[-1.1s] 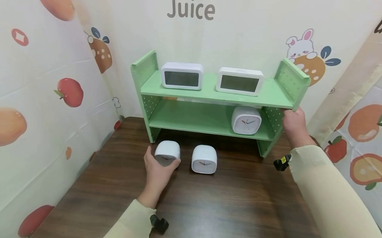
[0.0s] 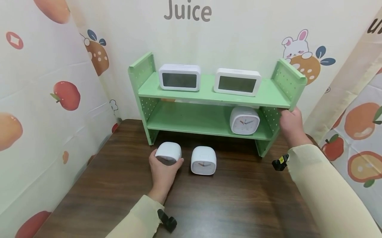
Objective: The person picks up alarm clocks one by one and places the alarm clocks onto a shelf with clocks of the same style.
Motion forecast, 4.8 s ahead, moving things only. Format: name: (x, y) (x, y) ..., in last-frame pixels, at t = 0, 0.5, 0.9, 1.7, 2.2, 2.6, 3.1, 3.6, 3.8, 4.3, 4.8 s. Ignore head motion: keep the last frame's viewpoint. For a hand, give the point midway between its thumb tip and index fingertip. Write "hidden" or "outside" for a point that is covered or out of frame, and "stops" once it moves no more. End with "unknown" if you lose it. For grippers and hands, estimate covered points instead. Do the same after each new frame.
white rounded-square analog alarm clock: (168, 153) (167, 152) (168, 145) (165, 118) (166, 112) stops
left hand: (168, 154) (167, 153) (167, 146) (165, 118) (166, 112) (168, 111) (168, 110) (162, 112) (159, 114) (168, 131) (189, 142)

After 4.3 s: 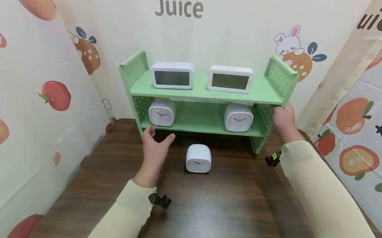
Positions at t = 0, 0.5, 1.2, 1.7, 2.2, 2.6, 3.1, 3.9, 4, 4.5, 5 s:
white rounded-square analog alarm clock: (198, 159) (198, 159) (199, 156) (197, 155) (196, 154) (196, 154) (196, 151) (190, 131) (191, 127) (196, 116) (199, 113)
left hand: (161, 129) (183, 141) (198, 152) (197, 151) (197, 152) (197, 154) (197, 152) (191, 130) (191, 126) (197, 113) (199, 109)

